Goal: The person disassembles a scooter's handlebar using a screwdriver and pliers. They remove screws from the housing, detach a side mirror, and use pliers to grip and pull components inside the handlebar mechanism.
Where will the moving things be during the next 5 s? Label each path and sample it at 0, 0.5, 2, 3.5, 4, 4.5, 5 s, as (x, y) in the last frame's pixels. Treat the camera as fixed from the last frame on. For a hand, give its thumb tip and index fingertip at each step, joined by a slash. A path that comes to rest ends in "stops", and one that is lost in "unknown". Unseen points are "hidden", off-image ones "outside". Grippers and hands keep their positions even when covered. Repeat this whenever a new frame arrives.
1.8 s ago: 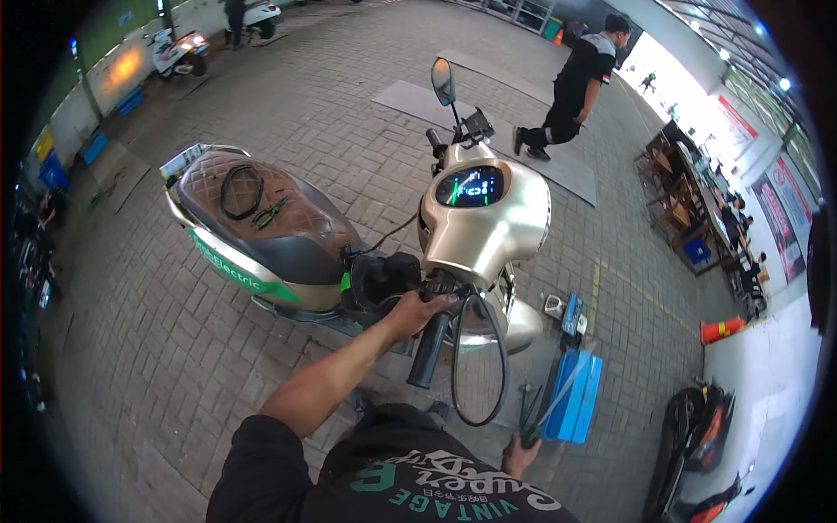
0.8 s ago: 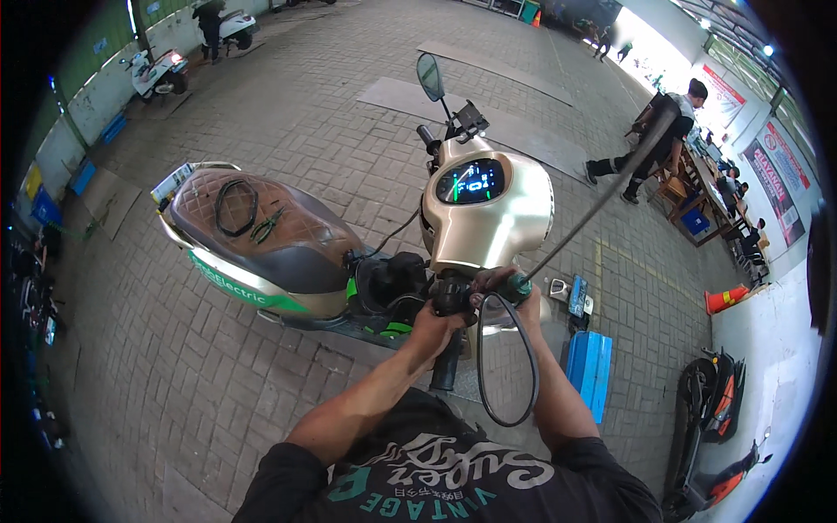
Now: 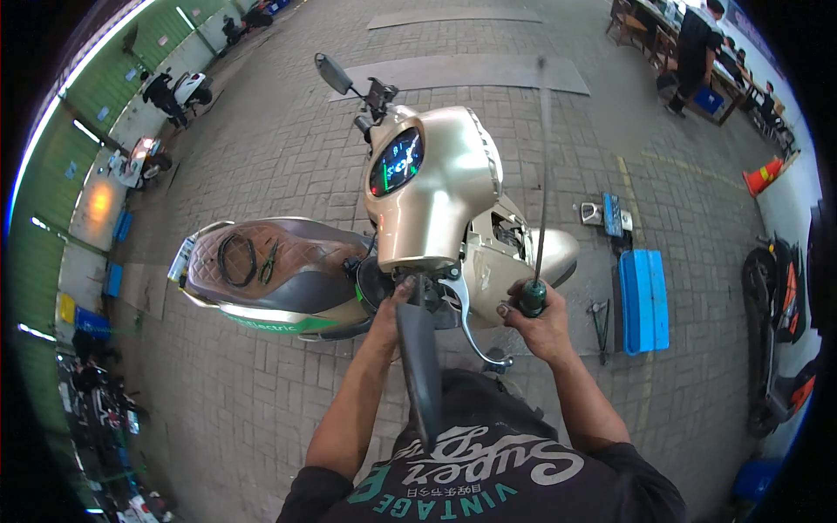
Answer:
long screwdriver with green and black handle: (540, 248) (559, 298) (539, 337) (549, 298) stops
left hand: (405, 279)/(421, 286) (392, 313)/(410, 319) (439, 306)/(449, 308) (440, 290)/(438, 282) (439, 289)/(437, 280) (435, 290)/(439, 280) (415, 300)/(424, 285)
right hand: (501, 313)/(510, 293) (574, 355)/(590, 345) (585, 368)/(582, 344) (597, 323)/(586, 299) (616, 276)/(600, 278) (613, 288)/(601, 276) (606, 292)/(598, 274)

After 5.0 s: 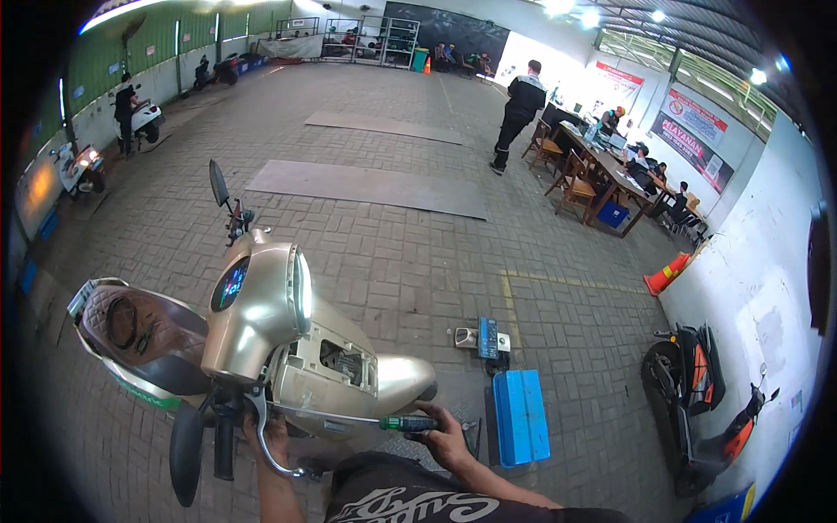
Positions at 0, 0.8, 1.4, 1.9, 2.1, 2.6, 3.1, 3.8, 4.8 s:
long screwdriver with green and black handle: (366, 421) (361, 427) (374, 411) (387, 408) (408, 411) (447, 416) hidden hidden hidden
black side mirror with stalk and mount: (187, 451) (187, 451) (187, 451) (187, 451) (187, 451) (187, 451) (193, 458) (187, 448) (262, 503)
black throttle grip with switch housing: (225, 438) (225, 438) hidden hidden hidden hidden (240, 437) (243, 431) (240, 448)
left hand: (245, 407)/(254, 395) (244, 402)/(252, 391) (262, 394)/(265, 387) (279, 398)/(283, 392) (275, 420)/(280, 415) (206, 408)/(215, 399) (256, 388)/(273, 398) (255, 385)/(273, 401) (236, 398)/(263, 411)
right hand: (425, 423)/(420, 405) (424, 425)/(420, 405) (440, 418)/(433, 404) (452, 415)/(451, 406) (473, 405)/(470, 399) (500, 361)/(502, 352) (245, 410)/(241, 390) (228, 398)/(248, 394) (285, 409)/(299, 417)

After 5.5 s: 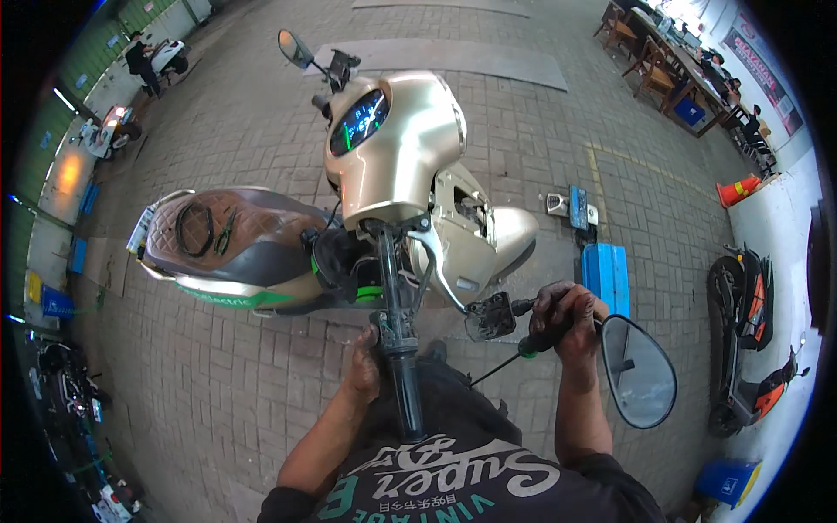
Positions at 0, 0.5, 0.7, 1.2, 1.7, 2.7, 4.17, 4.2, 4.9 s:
long screwdriver with green and black handle: (513, 357) (514, 381) (520, 398) (561, 378) (523, 401) (308, 383) (311, 223) (313, 227) (316, 264)
black side mirror with stalk and mount: (637, 371) (629, 381) (626, 405) (659, 398) (592, 433) (141, 228) (237, 180) (240, 182) (259, 199)
black throttle grip with switch housing: (403, 373) (374, 402) (354, 395) (318, 365) (281, 314) (316, 290) (362, 303) (365, 307) (372, 326)
left hand: (366, 323)/(402, 325) (318, 362)/(389, 358) (305, 353)/(375, 357) (300, 315)/(351, 350) (290, 267)/(324, 308) (345, 247)/(358, 275) (363, 282)/(400, 269) (364, 286)/(403, 273) (373, 307)/(403, 303)
right hand: (591, 292)/(557, 316) (593, 315)/(563, 336) (599, 335)/(569, 355) (646, 316)/(619, 330) (604, 341)/(576, 352) (282, 235)/(303, 293) (261, 205)/(268, 207) (263, 206)/(271, 208) (267, 223)/(286, 220)

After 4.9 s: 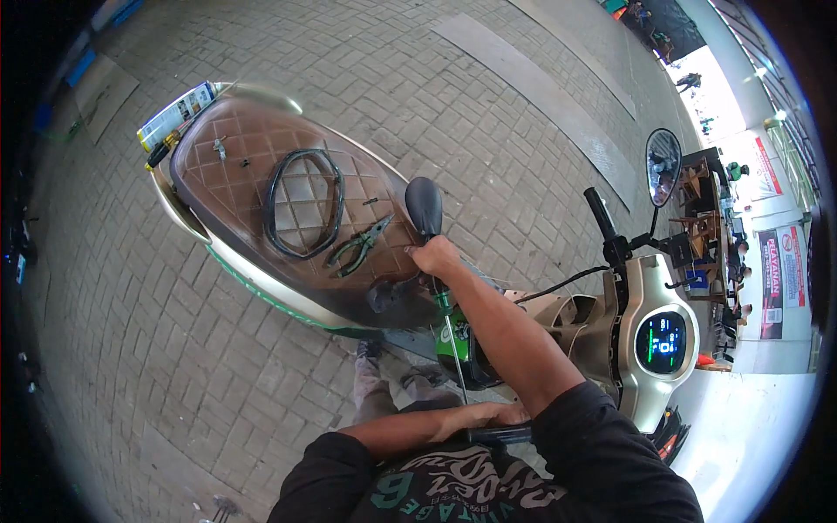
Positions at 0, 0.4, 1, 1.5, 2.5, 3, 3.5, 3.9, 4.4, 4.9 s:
long screwdriver with green and black handle: (451, 333) (488, 308) (510, 278) (495, 284) (483, 327) stops
black throttle grip with switch housing: (504, 434) (507, 434) (504, 436) (498, 435) (532, 445) (557, 444) (555, 453) (552, 459) (560, 464) (558, 471)
left hand: (524, 427)/(537, 424) (533, 430)/(550, 422) (544, 424)/(548, 424) (545, 420)/(543, 426) (556, 414)/(540, 412) (363, 233)/(364, 225) (357, 221)/(361, 204) (358, 206)/(362, 196) (427, 254)/(425, 240) (560, 440)/(561, 423)
right hand: (413, 246)/(432, 251) (482, 209)/(491, 223) (507, 278)/(513, 274) (495, 293)/(499, 285) (554, 435)/(578, 427) (574, 432)/(594, 427) (574, 442)/(591, 436) (570, 446)/(587, 440) (580, 448)/(585, 438) (575, 461)/(582, 446)

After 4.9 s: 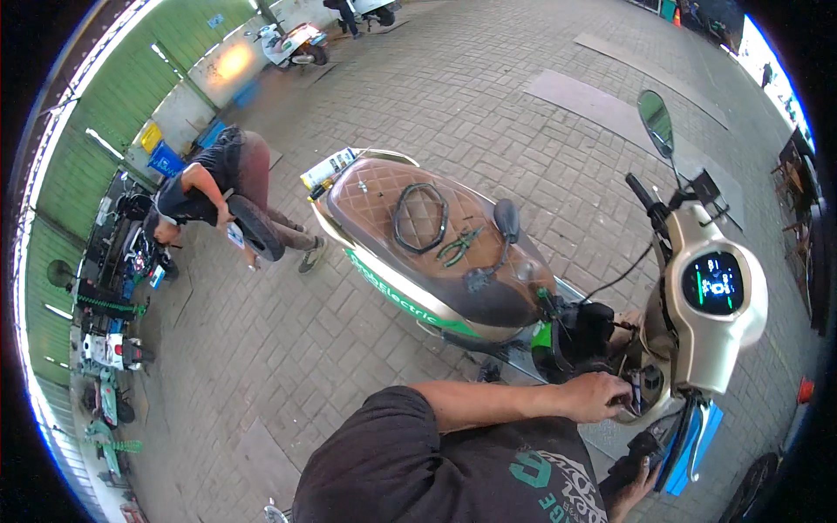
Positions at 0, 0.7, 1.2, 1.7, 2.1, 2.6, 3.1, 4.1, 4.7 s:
black throttle grip with switch housing: (628, 471) (613, 482) (613, 474) (604, 454) (594, 436) (584, 400) (582, 375) (601, 373) (600, 371)
left hand: (619, 410)/(623, 395) (614, 453)/(627, 439) (611, 450)/(623, 437) (598, 447)/(608, 420) (608, 426)/(619, 392) (602, 385)/(611, 373) (608, 369)/(613, 365) (604, 395)/(615, 361) (602, 393)/(613, 364)
right hand: (645, 456)/(658, 444) (618, 465)/(619, 459) (612, 465)/(622, 456) (595, 467)/(623, 450) (600, 456)/(629, 431) (623, 394)/(635, 372) (621, 379)/(627, 356) stops

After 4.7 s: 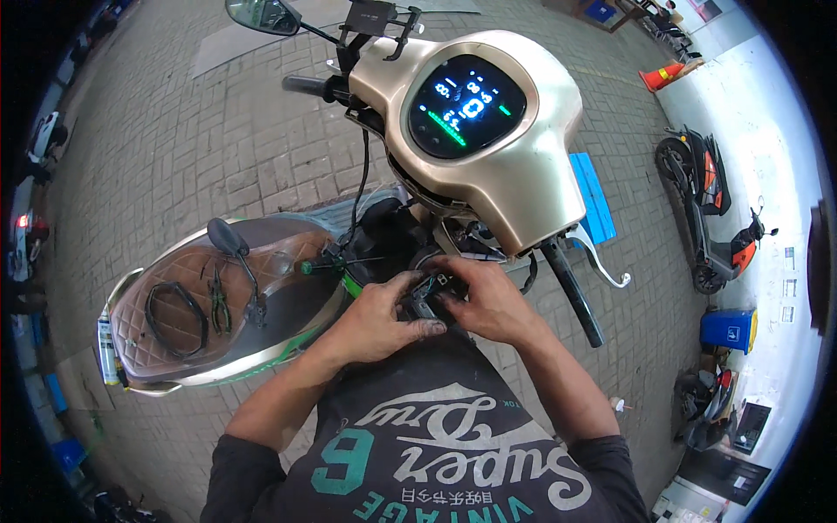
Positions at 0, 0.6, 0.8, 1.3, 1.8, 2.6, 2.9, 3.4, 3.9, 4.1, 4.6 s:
green-handled needle-nose pliers: (218, 302) (218, 302) (218, 302) (218, 302) (218, 302) (218, 302) (218, 302) (225, 295) (229, 285) (196, 282) (559, 273)
left hand: (441, 332)/(427, 282) (438, 327)/(429, 286) (432, 318)/(429, 289) (430, 323)/(425, 290) (427, 327)/(417, 288) (455, 308)/(460, 290) (446, 322)/(458, 305) (449, 330)/(458, 309) (446, 322)/(451, 298) (436, 314)/(439, 290) (436, 312)/(438, 288)
right hand: (447, 292)/(436, 263) (447, 292)/(435, 261) (495, 262)/(493, 236) (511, 317)/(508, 306) (495, 317)/(490, 307) (330, 264)/(320, 255) (300, 286)/(292, 279) (231, 318)/(236, 309) (233, 289)/(240, 267) (209, 284)/(211, 260) (542, 314)/(533, 277)

